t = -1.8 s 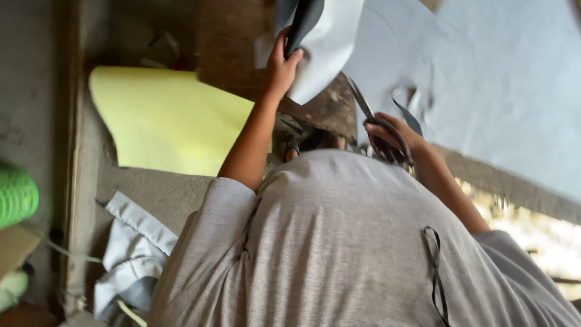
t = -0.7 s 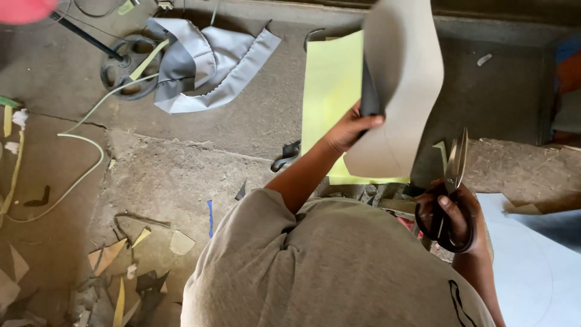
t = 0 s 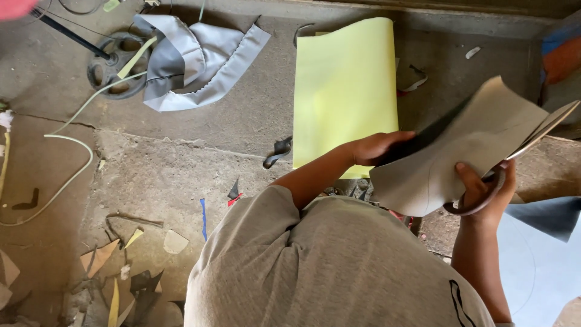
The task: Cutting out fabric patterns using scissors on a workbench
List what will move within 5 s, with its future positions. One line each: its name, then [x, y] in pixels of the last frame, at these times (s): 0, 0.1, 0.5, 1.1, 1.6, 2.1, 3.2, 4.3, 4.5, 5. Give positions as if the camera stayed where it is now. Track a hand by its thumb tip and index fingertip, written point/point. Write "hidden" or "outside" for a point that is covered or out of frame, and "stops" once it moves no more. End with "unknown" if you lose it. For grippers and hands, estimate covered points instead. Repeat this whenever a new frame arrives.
large scissors with dark handles: [504, 165] [505, 165] [515, 179] [462, 233] [480, 248] [504, 290] outside [426, 304] [428, 299] [437, 292]
grey fabric piece with black backing: [454, 150] [459, 141] [481, 135] [483, 125] [484, 140] [523, 203] [539, 281] [437, 265] [439, 262] [443, 259]
left hand: [410, 135]/[421, 134] [407, 143]/[427, 131] [422, 153]/[426, 129] [467, 93]/[471, 70] [484, 114]/[482, 112] [528, 197]/[540, 171] [550, 254]/outside [433, 248]/[459, 236] [432, 248]/[456, 234] [434, 250]/[453, 233]
right hand: [462, 168]/[486, 151] [465, 164]/[492, 148] [479, 170]/[503, 165] [456, 258]/[449, 209] [472, 267]/[461, 225] [494, 307]/[490, 267] outside/[474, 314] [424, 293]/[413, 302] [428, 290]/[415, 294] [440, 282]/[423, 284]

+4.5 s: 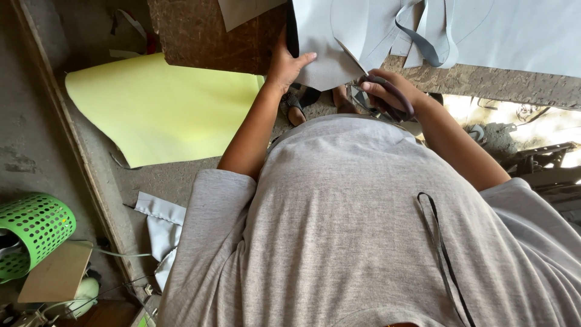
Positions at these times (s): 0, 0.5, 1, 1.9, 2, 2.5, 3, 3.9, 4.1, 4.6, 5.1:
large scissors with dark handles: [372, 80] [363, 69] [354, 63] [356, 42] [363, 48] [377, 74] [373, 83] [358, 91] [346, 97] [322, 87] [450, 0]
grey fabric piece with black backing: [332, 41] [327, 39] [324, 34] [304, 29] [300, 34] [306, 24] [302, 27] [315, 56] [307, 65] [289, 74] [351, 27]
left hand: [316, 53]/[295, 19] [318, 53]/[294, 24] [320, 57]/[296, 28] [307, 77]/[300, 32] [274, 53]/outside [317, 29]/outside [318, 38]/outside [336, 73]/[327, 40] [324, 84]/[322, 59] [305, 92]/[306, 71] outside
right hand: [360, 85]/[369, 92] [350, 71]/[356, 80] [339, 59]/[340, 67] [342, 50]/[345, 48] [354, 69]/[352, 54] [382, 120]/[357, 74] [376, 126]/[356, 80] [351, 128]/[342, 87] [337, 131]/[332, 94] [309, 122]/[313, 88] [437, 16]/[431, 5]

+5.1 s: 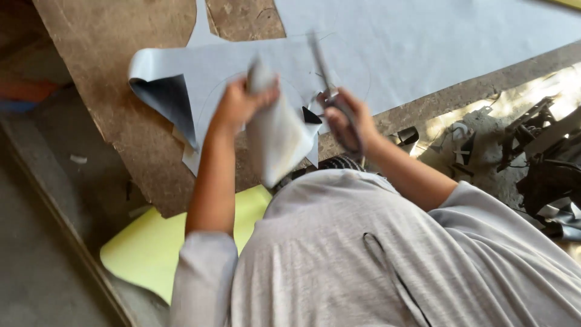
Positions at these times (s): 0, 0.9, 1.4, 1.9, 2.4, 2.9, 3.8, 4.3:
large scissors with dark handles: [332, 98] [352, 115] [368, 112] [335, 124] [327, 121] [323, 120] [309, 115] [293, 123]
curved grey fabric panel: [222, 77] [222, 77] [222, 77] [263, 92] [265, 96] [261, 103] [256, 111] [247, 117]
left hand: [282, 87]/[267, 77] [299, 150]/[297, 148] [333, 111]/[315, 88] [314, 112]/[313, 109] [318, 125]/[317, 124] [311, 140]/[310, 138] [303, 163]/[300, 160] [290, 141]/[279, 129]
right hand: [327, 112]/[323, 103] [343, 116]/[351, 128] [363, 110]/[360, 122] [323, 123]/[333, 133] [317, 114]/[321, 128] [313, 118]/[321, 124] [296, 113]/[309, 119] [281, 129]/[297, 129]

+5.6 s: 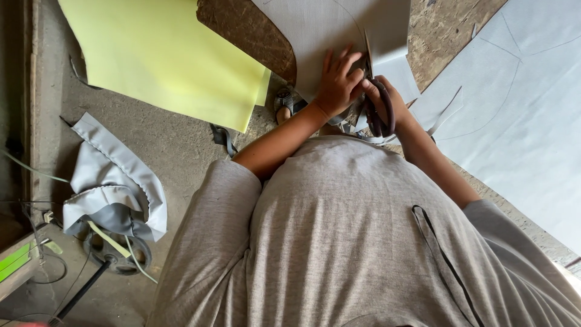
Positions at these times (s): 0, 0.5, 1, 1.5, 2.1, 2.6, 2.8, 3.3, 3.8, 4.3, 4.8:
large scissors with dark handles: [374, 86] [378, 75] [382, 57] [383, 33] [368, 9] [352, 8] [342, 3] outside outside [425, 146] [400, 129]
curved grey fabric panel: [327, 27] [326, 24] [320, 25] [320, 29] [322, 27] [314, 27] [316, 30] [309, 43] [337, 38] [364, 32] [344, 60]
left hand: [368, 80]/[358, 78] [363, 84]/[355, 84] [366, 86]/[358, 85] [366, 86]/[358, 87] [370, 88]/[360, 87] [371, 90]/[360, 88] [371, 92]/[362, 87] [325, 100]/[326, 95] unknown
right hand: [362, 81]/[368, 91] [365, 72]/[373, 80] [365, 58]/[366, 54] [366, 46]/[368, 38] [353, 32]/[359, 19] [328, 23]/[346, 17] [318, 15]/[337, 11] outside outside [417, 140]/[414, 149] [401, 117]/[389, 125]

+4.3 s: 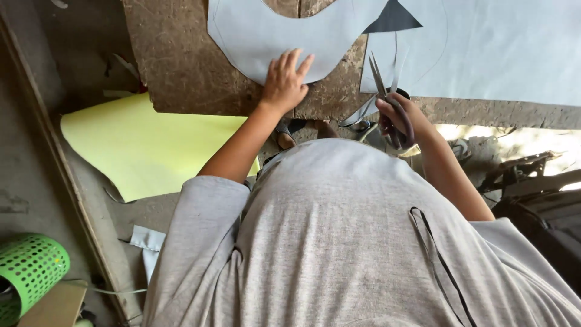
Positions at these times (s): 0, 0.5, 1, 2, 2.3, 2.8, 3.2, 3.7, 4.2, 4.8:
large scissors with dark handles: [389, 102] [359, 100] [358, 97] [359, 86] [370, 76] [340, 76] [329, 98] [325, 98] [344, 101] [347, 97]
curved grey fabric panel: [281, 44] [279, 75] [276, 80] [277, 84] [265, 70] [244, 57] [227, 57] [229, 65] [265, 62] [271, 64]
left hand: [301, 78]/[312, 55] [317, 99]/[325, 85] [318, 106]/[327, 91] [316, 117]/[329, 101] [282, 118]/[288, 111] [289, 39]/[269, 15] [270, 71]/[258, 43] [301, 62]/[293, 46] [327, 74]/[328, 72] [334, 87]/[335, 83]
right hand: [376, 101]/[381, 110] [350, 90]/[349, 103] [349, 90]/[351, 103] [348, 76]/[351, 89] [360, 69]/[359, 82] [324, 71]/[329, 82] [319, 94]/[321, 106] [312, 94]/[319, 103] [330, 97]/[341, 105] [334, 88]/[338, 101]

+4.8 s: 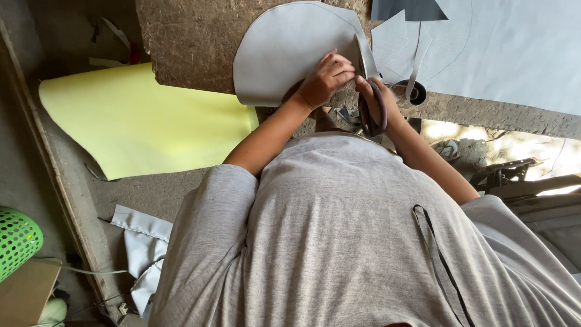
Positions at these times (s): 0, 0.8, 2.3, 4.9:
large scissors with dark handles: [367, 89] [376, 89] [382, 78] [421, 227]
curved grey fabric panel: [289, 45] [291, 42] [305, 42] hidden
black and grey fabric offcut: [410, 10] [410, 10] [410, 10] [429, 104]
left hand: [352, 77]/[354, 73] [340, 86]/[357, 70] [343, 112]/[361, 103] [423, 27]/outside
right hand: [356, 77]/[356, 92] [360, 86]/[369, 93] [365, 76]/[372, 80] [404, 224]/[415, 214]

